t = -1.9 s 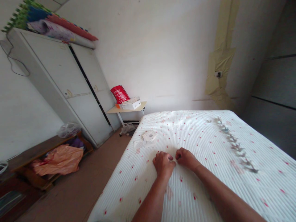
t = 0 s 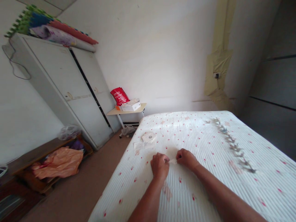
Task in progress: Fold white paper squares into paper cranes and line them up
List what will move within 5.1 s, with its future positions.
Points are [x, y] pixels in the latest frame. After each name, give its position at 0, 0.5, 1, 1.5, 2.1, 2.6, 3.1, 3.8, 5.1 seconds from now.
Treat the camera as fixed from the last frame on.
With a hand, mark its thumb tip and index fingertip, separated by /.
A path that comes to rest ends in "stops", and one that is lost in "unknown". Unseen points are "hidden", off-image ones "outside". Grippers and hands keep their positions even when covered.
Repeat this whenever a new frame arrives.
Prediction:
left hand: [166, 162]/[168, 161] [172, 162]/[170, 160] [165, 163]/[168, 161] [171, 161]/[168, 161] [167, 159]/[169, 160] [167, 160]/[168, 160] [167, 161]/[169, 160] [173, 164]/[173, 160] [171, 164]/[174, 159]

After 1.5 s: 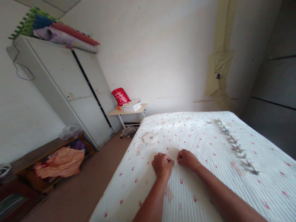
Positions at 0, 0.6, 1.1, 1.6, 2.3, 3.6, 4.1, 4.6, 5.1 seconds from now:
left hand: [172, 162]/[169, 162] [168, 160]/[170, 161] [168, 161]/[169, 161] [168, 161]/[170, 161] [174, 164]/[174, 160] stops

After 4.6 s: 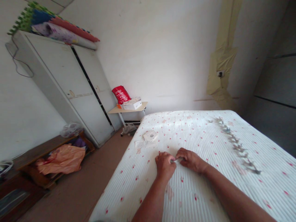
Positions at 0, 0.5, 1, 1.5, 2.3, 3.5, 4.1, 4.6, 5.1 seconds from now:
right hand: [184, 162]/[176, 161] [182, 162]/[176, 160] [183, 162]/[178, 159] [181, 161]/[177, 160] [180, 159]/[179, 163] [180, 158]/[180, 163] [180, 154]/[181, 158] [183, 155]/[181, 154] [182, 159]/[180, 158]

